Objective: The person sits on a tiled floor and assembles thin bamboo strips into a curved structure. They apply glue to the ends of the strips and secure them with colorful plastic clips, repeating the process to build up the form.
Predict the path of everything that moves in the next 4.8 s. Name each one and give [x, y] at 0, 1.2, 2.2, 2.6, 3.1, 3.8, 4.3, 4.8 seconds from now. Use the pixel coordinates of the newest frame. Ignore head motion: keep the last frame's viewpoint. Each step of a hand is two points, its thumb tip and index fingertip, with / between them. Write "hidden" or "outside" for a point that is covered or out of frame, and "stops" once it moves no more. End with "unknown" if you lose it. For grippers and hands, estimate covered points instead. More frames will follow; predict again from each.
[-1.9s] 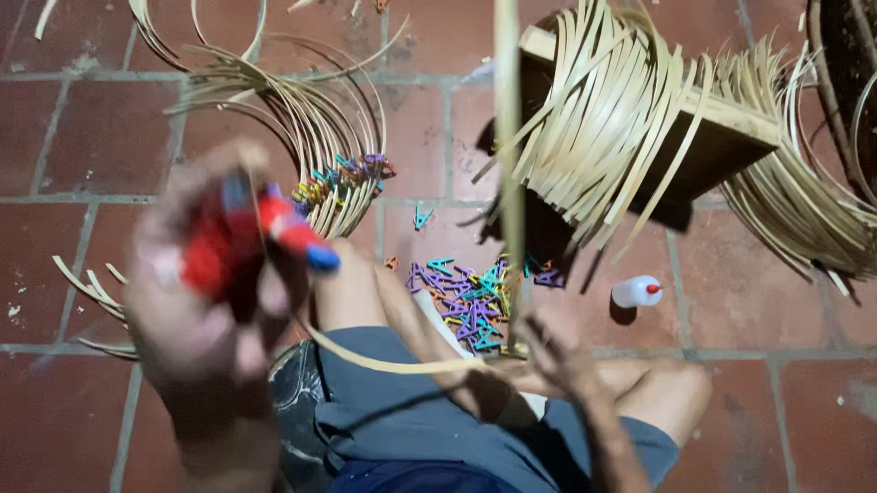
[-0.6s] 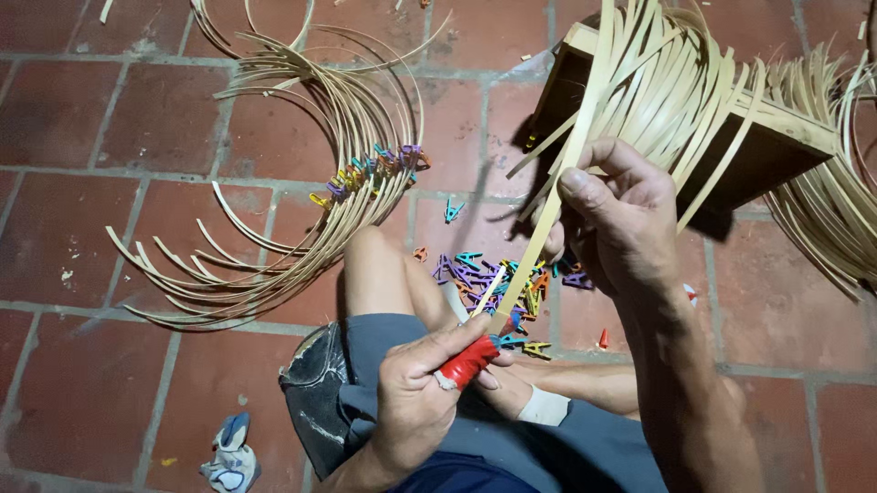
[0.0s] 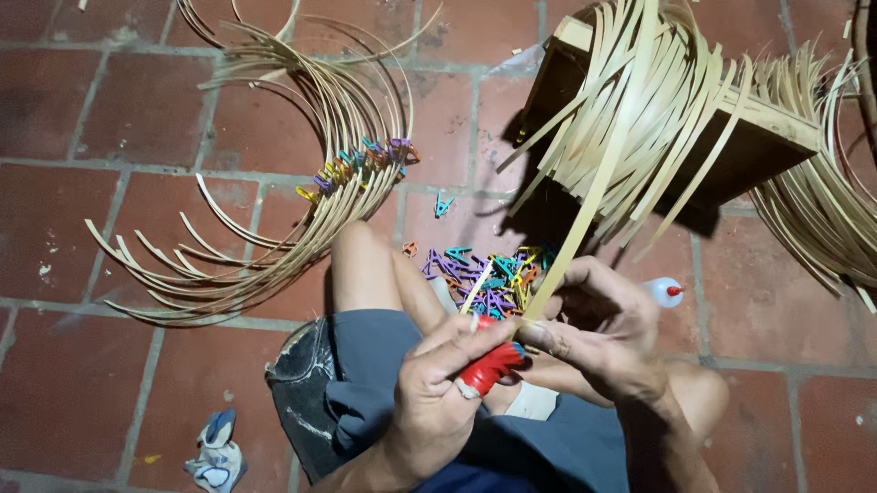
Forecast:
white glue bottle with red nozzle: [662, 293] [662, 308] [663, 385] [674, 394] [674, 400] [667, 311] [662, 295] [662, 295]
long curved bamboo strip: [575, 233] [542, 235] [580, 263] [583, 264] [587, 272] [564, 264] [498, 251] [539, 248]
left hand: [491, 364]/[512, 320] [520, 387]/[521, 337] [555, 403]/[564, 341] [563, 406]/[571, 342] [566, 413]/[575, 350] [537, 402]/[546, 348] [493, 389]/[496, 331] [523, 385]/[526, 341]
right hand: [527, 329]/[537, 290] [642, 296]/[677, 295] [657, 429]/[670, 353] [685, 455]/[672, 358] [684, 465]/[664, 357] [650, 334]/[682, 297] [617, 335]/[616, 330] [525, 294]/[531, 284]

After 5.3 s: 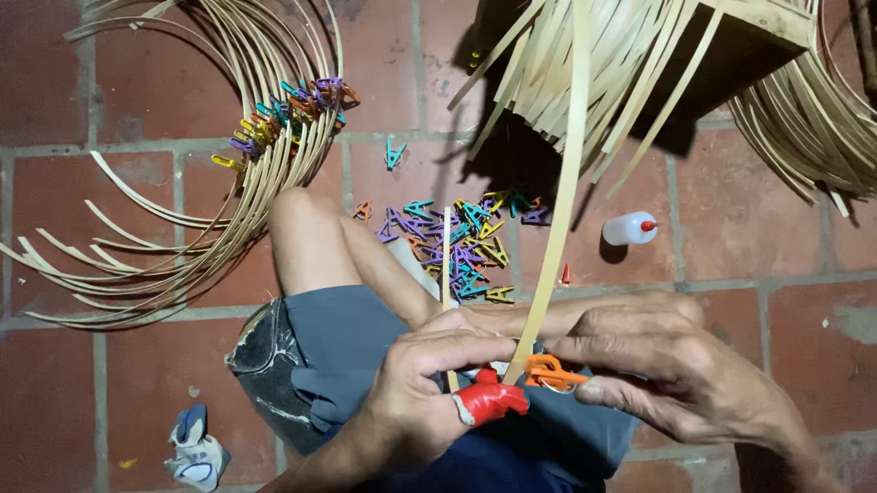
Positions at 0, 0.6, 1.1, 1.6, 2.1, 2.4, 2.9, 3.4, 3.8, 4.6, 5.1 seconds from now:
long curved bamboo strip: [559, 233] [564, 244] [453, 226] [524, 227] [562, 186] [553, 139] outside [124, 75] [211, 187] hidden hidden
orange plastic clip: [552, 374] [557, 380] [495, 356] [528, 352] [376, 288] [282, 249] [119, 182] hidden hidden hidden hidden
purple plastic clip: [536, 216] [536, 216] [536, 216] [581, 234] [432, 230] [288, 226] outside [103, 129] [223, 182] [234, 168] [234, 168]
left hand: [507, 395]/[514, 346] [490, 408]/[506, 355] [446, 395]/[446, 337] [472, 387]/[481, 337] [477, 405]/[471, 380] [453, 399]/[452, 364] [167, 289]/[172, 277] [114, 145]/[120, 139] [230, 201]/[233, 188] [399, 244]/[413, 202] [400, 290]/[488, 238]
right hand: [576, 398]/[555, 347] [607, 333]/[589, 291] [549, 229]/[559, 234] [584, 223]/[580, 228] [464, 368]/[403, 323] [456, 324]/[342, 235] [591, 247]/[591, 225] [544, 305]/[544, 290] [539, 298]/[538, 288] [583, 208]/[573, 202] [547, 334]/[552, 309]

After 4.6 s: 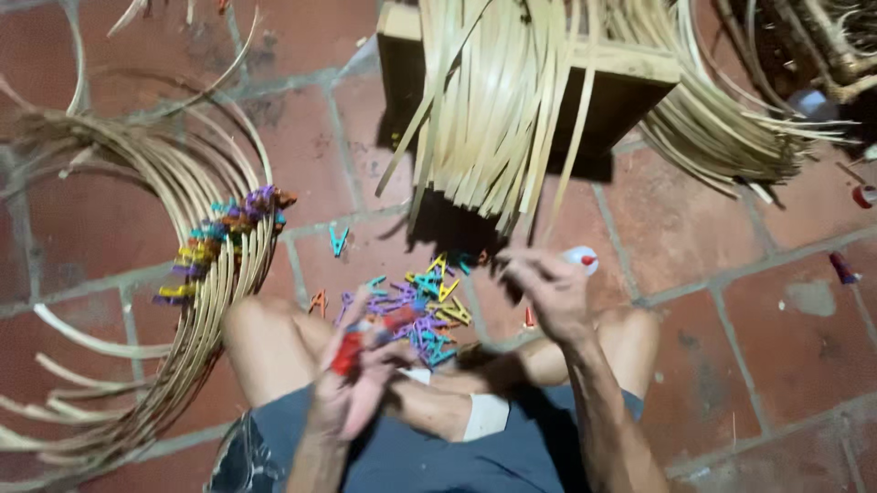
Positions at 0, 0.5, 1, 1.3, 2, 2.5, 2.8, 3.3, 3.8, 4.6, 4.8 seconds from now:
long curved bamboo strip: hidden hidden hidden hidden hidden hidden hidden hidden hidden [576, 143] [577, 125]
left hand: [351, 344]/[361, 295] [343, 411]/[428, 325] [390, 372]/[459, 322] [382, 389]/[438, 325] [421, 416]/[483, 342] [453, 432]/[465, 336] [488, 446]/[466, 345] [483, 417]/[470, 324] [455, 402]/[482, 344] [423, 359]/[450, 342] [406, 347]/[428, 329]
right hand: [521, 263]/[512, 258] [506, 405]/[503, 382] [515, 351]/[507, 328] [536, 349]/[532, 336] [530, 402]/[522, 371] [531, 384]/[533, 368] [505, 392]/[510, 373] [497, 397]/[513, 396] [522, 423]/[501, 407] [585, 180]/[580, 182] [560, 156]/[560, 161]

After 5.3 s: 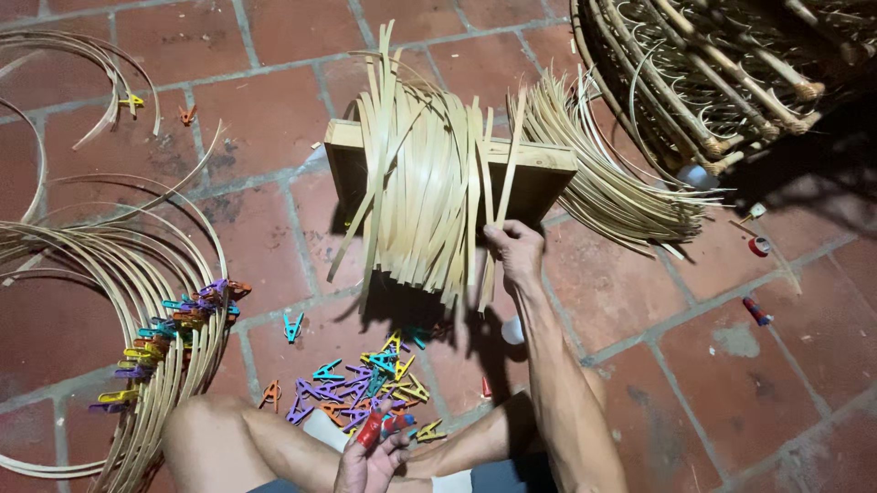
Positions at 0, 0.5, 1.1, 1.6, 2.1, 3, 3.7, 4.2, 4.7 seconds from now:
long curved bamboo strip: [508, 185] [503, 185] [488, 182] [504, 179] [372, 319] [301, 233] [361, 367] [368, 364] [390, 356]
left hand: [371, 426]/[387, 404] [379, 414]/[396, 398] [378, 420]/[392, 400] [376, 418]/[392, 403] [287, 191]/[317, 187] outside [342, 483]/[337, 430] [351, 486]/[351, 432] [365, 488]/[367, 444]
right hand: [486, 230]/[487, 230] [492, 229]/[492, 228] [484, 209]/[491, 208] [499, 219]/[500, 216] [454, 434]/[455, 427] [443, 380]/[445, 374] [364, 283]/[368, 290] [374, 295]/[373, 299] [390, 438]/[387, 390]

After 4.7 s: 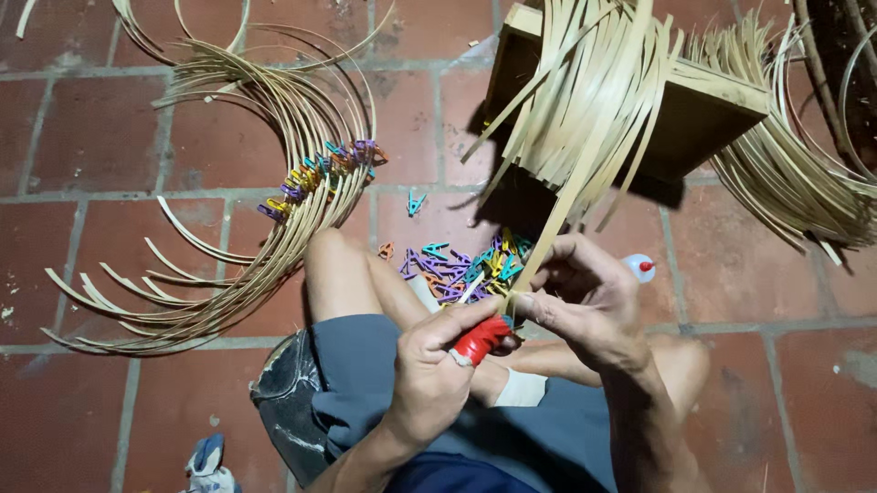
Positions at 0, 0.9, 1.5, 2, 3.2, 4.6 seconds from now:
white glue bottle with red nozzle: [637, 268] [637, 268] [614, 277] [631, 325] [627, 272] [628, 257]
long curved bamboo strip: [552, 226] [522, 244] [525, 230] [549, 249] [499, 249] [569, 257]
left hand: [484, 334]/[499, 298] [518, 365]/[515, 310] [520, 357]/[517, 304] [538, 365]/[531, 308] [491, 363]/[490, 312] [527, 392]/[535, 346]
right hand: [521, 301]/[529, 261] [626, 288]/[655, 280] [600, 296]/[640, 270] [612, 373]/[636, 305] [616, 272]/[650, 259] [590, 388]/[590, 353]

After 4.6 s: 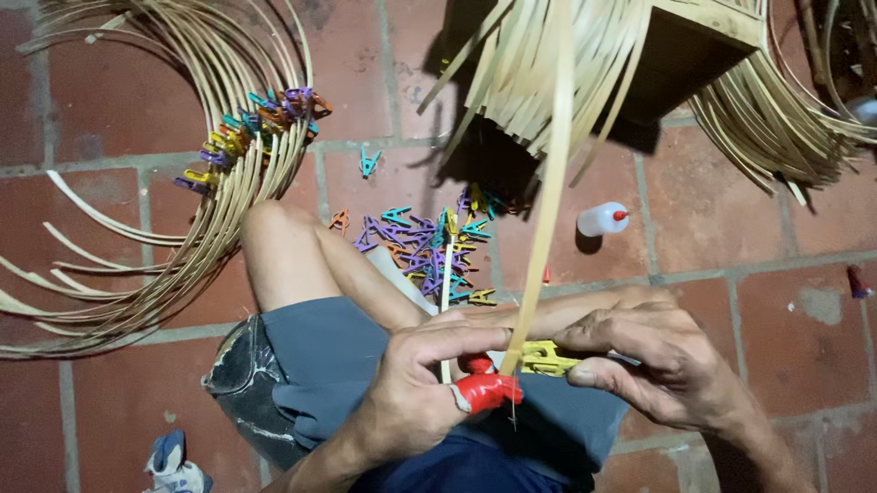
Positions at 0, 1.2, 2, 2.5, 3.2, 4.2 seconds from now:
long curved bamboo strip: [544, 233] [553, 254] [476, 239] [570, 238] [589, 158] [15, 70]
yellow plastic clip: [545, 359] [539, 376] [493, 385] [529, 392] [505, 397] [34, 118]
yellow plastic clip: hidden hidden hidden [658, 281] [424, 367] outside
left hand: [503, 390]/[509, 338] [508, 402]/[516, 349] [421, 442]/[428, 371] [480, 417]/[485, 350] [452, 422]/[429, 301] outside
right hand: [570, 378]/[569, 339] [574, 389]/[567, 354] [482, 281]/[487, 283] [672, 274]/[666, 222] [466, 334]/[404, 266] [524, 290]/[523, 277]

